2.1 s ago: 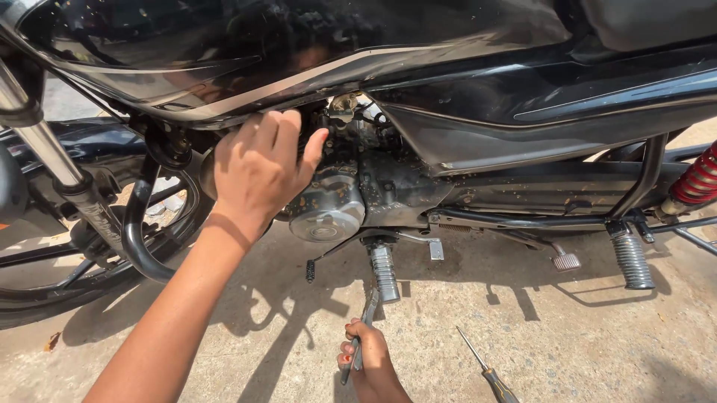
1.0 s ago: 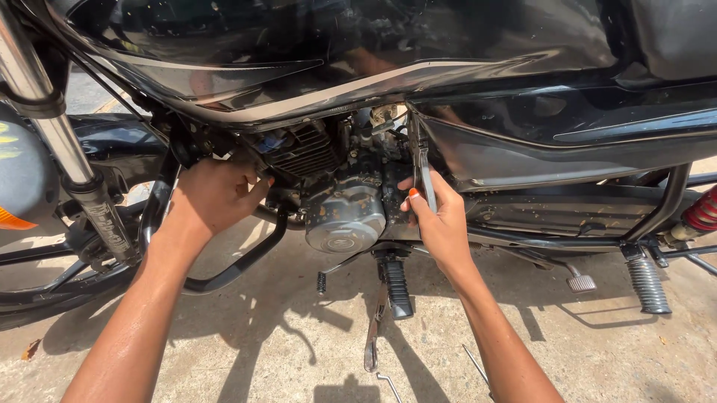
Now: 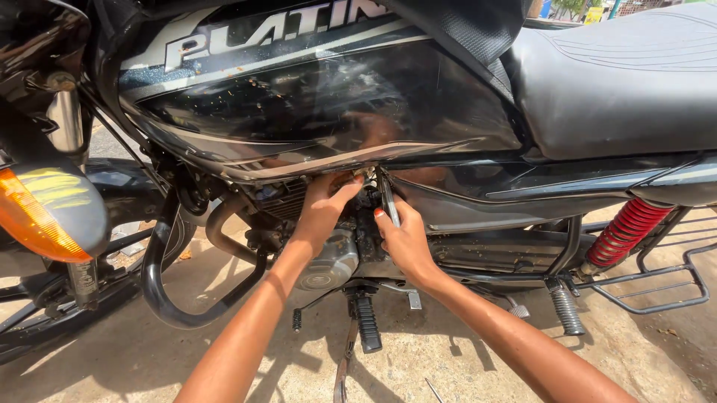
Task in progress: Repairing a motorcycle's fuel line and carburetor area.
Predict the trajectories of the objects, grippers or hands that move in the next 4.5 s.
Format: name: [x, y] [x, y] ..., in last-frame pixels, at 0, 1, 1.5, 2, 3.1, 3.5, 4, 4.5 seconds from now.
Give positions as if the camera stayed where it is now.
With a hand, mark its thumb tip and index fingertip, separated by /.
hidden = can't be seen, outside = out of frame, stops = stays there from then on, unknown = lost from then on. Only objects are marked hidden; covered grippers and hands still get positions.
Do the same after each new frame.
metal pliers with grey handles: [388, 201] [392, 214] [390, 212] [386, 212] [390, 220] [389, 216] [389, 222] [398, 222]
left hand: [360, 187]/[356, 172] [373, 176]/[370, 163] [372, 178]/[371, 170] [374, 178]/[372, 167] [384, 184]/[385, 164] [372, 179]/[378, 173] [354, 223]/[328, 219] [233, 271]/[219, 265]
right hand: [376, 212]/[373, 214] [382, 226]/[383, 208] [376, 221]/[374, 213] [375, 221]/[371, 215] [377, 225]/[376, 212] [374, 229]/[373, 215] [372, 224]/[376, 215] [384, 218]/[388, 202]

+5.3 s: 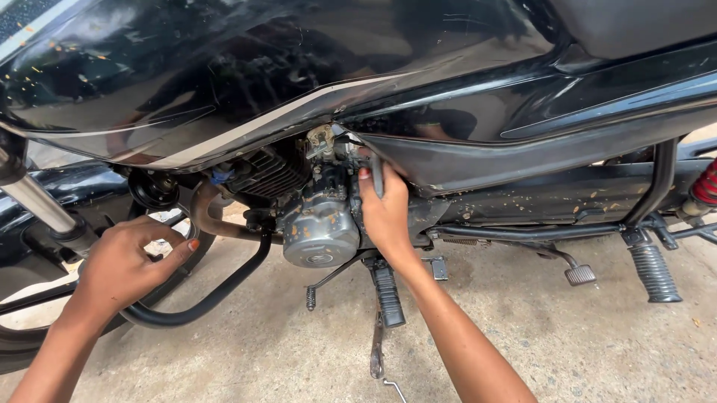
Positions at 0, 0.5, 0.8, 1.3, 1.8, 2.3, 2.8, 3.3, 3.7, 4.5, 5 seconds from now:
metal pliers with grey handles: [376, 176] [387, 172] [372, 172] [348, 174] [361, 196] [350, 193] [340, 191] [335, 298] hidden hidden hidden
left hand: [199, 245]/[182, 249] [197, 243]/[181, 247] [195, 242]/[178, 249] [194, 247]/[184, 248] [195, 254]/[184, 259] [194, 253]/[182, 253] [192, 251]/[184, 253] [187, 249]/[181, 253] [191, 250]/[176, 254] [187, 249]/[176, 253] [182, 249]/[171, 257]
right hand: [363, 170]/[361, 156] [366, 166]/[363, 167] [358, 172]/[359, 152] [352, 174]/[349, 153] [375, 181]/[381, 161] [365, 178]/[368, 159] [359, 181]/[360, 160] [341, 317]/[343, 315] [347, 280]/[345, 261] [346, 147]/[355, 124] [346, 139]/[349, 130]

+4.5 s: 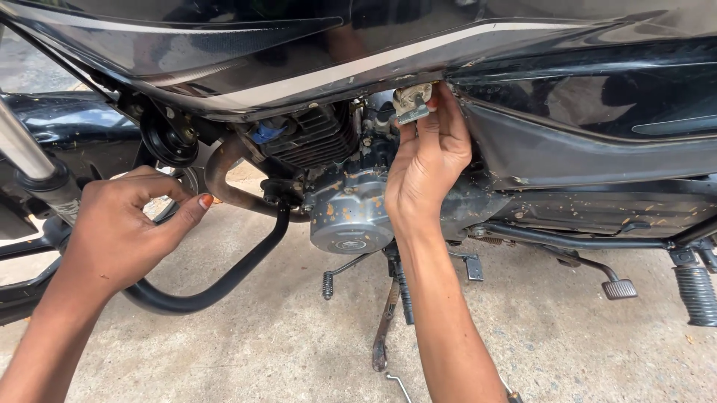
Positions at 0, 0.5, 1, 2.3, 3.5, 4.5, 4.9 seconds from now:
left hand: [205, 205]/[189, 209] [198, 204]/[181, 212] [199, 203]/[181, 209] [195, 201]/[186, 200] [192, 204]/[182, 203] [364, 159]/[345, 183] [413, 97]/[407, 128]
right hand: [425, 107]/[437, 81] [430, 97]/[434, 87] [441, 88]/[425, 76] [434, 98]/[427, 91] outside [382, 150]/[428, 79] [397, 138]/[429, 74]

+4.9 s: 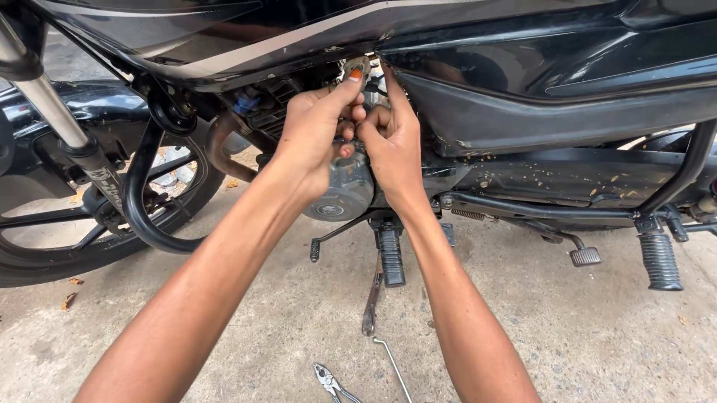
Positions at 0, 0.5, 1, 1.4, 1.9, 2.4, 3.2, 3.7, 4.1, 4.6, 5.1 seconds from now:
metal pliers with grey handles: [335, 388] [335, 388] [335, 388] [335, 388] [335, 388] [335, 388] [335, 388] [335, 388] [335, 388] outside hidden
left hand: [358, 77]/[360, 105] [363, 76]/[351, 84] [334, 92]/[317, 78] [341, 85]/[332, 63] [355, 83]/[358, 55] [338, 79]/[357, 58] [342, 82]/[360, 58] [363, 82]/[347, 93] [328, 92]/[303, 84] [156, 176]/[123, 141] [171, 189]/[128, 139]
right hand: [358, 116]/[384, 60] [359, 120]/[380, 65] [365, 131]/[380, 64] [365, 131]/[381, 64] [365, 131]/[380, 65] [366, 133]/[382, 67] [366, 133]/[383, 66] [364, 130]/[379, 65] [363, 155]/[380, 113] outside unknown

